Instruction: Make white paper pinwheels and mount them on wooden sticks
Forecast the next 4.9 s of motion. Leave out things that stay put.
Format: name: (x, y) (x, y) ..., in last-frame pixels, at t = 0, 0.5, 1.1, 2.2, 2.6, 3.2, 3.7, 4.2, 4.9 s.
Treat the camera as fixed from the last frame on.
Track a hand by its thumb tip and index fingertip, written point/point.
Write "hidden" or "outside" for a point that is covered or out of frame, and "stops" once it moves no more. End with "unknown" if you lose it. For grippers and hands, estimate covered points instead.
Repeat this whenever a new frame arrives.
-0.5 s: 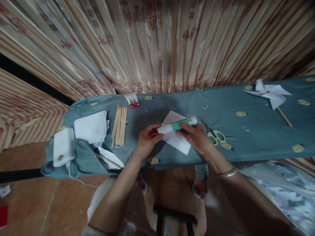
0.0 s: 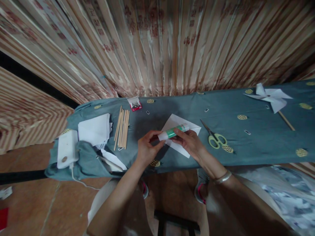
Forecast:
green and white glue stick: (174, 132) (148, 127) stops
white glue stick cap: (162, 136) (139, 133) (138, 136) stops
left hand: (166, 140)/(163, 133) (145, 134)/(143, 129) (179, 153)/(180, 146) stops
right hand: (174, 129)/(175, 131) (179, 132)/(180, 127) (194, 149)/(184, 144) (186, 146)/(185, 148) (184, 145)/(184, 146) (184, 145)/(183, 145) (184, 145)/(183, 145) (188, 146)/(177, 138) (185, 145)/(174, 139)

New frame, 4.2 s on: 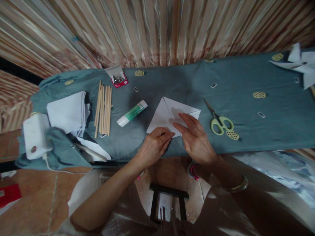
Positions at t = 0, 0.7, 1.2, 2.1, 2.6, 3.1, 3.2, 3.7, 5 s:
white paper pinwheel sheet: (173, 120) (172, 118) (171, 120) (168, 118) (175, 125) (182, 130) (182, 130) (183, 129) (182, 127)
left hand: (170, 139)/(176, 135) (171, 140)/(176, 136) (171, 140)/(175, 136) (176, 143)/(175, 138) (174, 146)/(173, 146) (176, 154)/(180, 148) (177, 154)/(184, 146) (179, 153)/(185, 147) (180, 153)/(183, 147)
right hand: (183, 133)/(170, 124) (180, 132)/(167, 125) (188, 126)/(178, 114) (190, 129)/(182, 123) (202, 137)/(189, 128) (190, 140)/(188, 140) (189, 138)/(188, 140) (188, 136)/(188, 139) (188, 138)/(182, 133)

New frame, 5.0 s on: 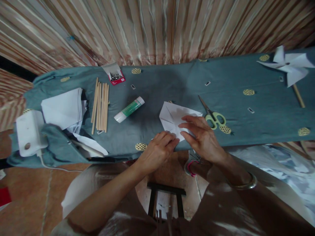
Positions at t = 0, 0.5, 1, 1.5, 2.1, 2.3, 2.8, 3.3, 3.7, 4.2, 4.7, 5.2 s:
white paper pinwheel sheet: (177, 123) (177, 122) (177, 121) (175, 119) (174, 117) (174, 117) (177, 117) (170, 124) stops
left hand: (175, 147)/(179, 142) (175, 147)/(179, 142) (175, 146)/(179, 142) (163, 133)/(167, 131) (179, 144)/(180, 137) (179, 142)/(178, 138) (175, 139)/(173, 141) (158, 144)/(162, 142) (170, 148)/(171, 145) (170, 147)/(170, 144) (168, 146)/(169, 144) (167, 145)/(171, 137)
right hand: (183, 132)/(178, 128) (184, 135)/(174, 129) (184, 137)/(173, 129) (197, 125)/(188, 114) (196, 124)/(189, 115) (198, 124)/(190, 113) (204, 129)/(190, 117) (186, 143)/(180, 141) (177, 142)/(172, 139) (183, 139)/(172, 139) (186, 148)/(177, 142) (175, 131)/(173, 132)

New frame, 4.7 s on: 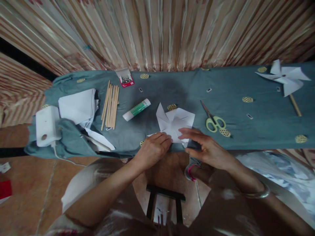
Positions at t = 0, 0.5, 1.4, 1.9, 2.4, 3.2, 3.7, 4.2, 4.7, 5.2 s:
left hand: (171, 144)/(172, 143) (170, 143)/(173, 136) (170, 141)/(172, 139) (170, 141)/(172, 139) (169, 141)/(172, 139) (169, 140)/(171, 139) (169, 141)/(171, 138) (156, 129)/(162, 128) (160, 130)/(165, 124) (162, 129)/(166, 124)
right hand: (188, 147)/(179, 141) (178, 131)/(176, 131) (174, 128)/(173, 130) (173, 128)/(174, 128) (174, 128)/(170, 128) (176, 133)/(166, 127) (188, 121)/(186, 109) (190, 122)/(188, 115) (192, 128)/(191, 122) (192, 128)/(190, 122)

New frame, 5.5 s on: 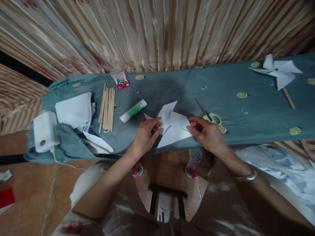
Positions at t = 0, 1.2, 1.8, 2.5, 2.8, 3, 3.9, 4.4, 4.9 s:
left hand: (162, 129)/(163, 120) (170, 144)/(175, 135) (170, 142)/(171, 141) (172, 142)/(175, 136) (173, 140)/(174, 135) (172, 139)/(174, 135) (173, 138)/(174, 136) (148, 127)/(156, 123) (164, 123)/(166, 123)
right hand: (189, 126)/(187, 121) (193, 136)/(191, 140) (188, 138)/(181, 135) (176, 129)/(175, 132) (176, 129)/(175, 131) (176, 129)/(174, 131) (176, 129)/(172, 128) stops

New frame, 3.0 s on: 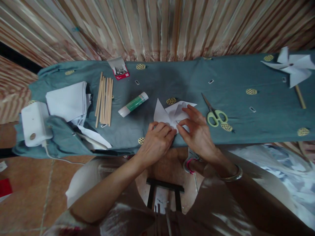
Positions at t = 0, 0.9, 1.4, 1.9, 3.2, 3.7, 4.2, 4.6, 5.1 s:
left hand: (175, 137)/(176, 132) (176, 136)/(176, 133) (149, 123)/(158, 119) (166, 119)/(168, 119) (167, 118)/(169, 116) (167, 119)/(169, 116) (163, 113)/(162, 103) (154, 114)/(152, 103) (156, 116)/(155, 113)
right hand: (179, 126)/(177, 128) (179, 125)/(174, 124) (178, 126)/(173, 125) (178, 127)/(171, 124) (179, 126)/(171, 118) (178, 127)/(170, 121) (170, 135)/(169, 121) (173, 134)/(171, 122) (178, 124)/(170, 122)

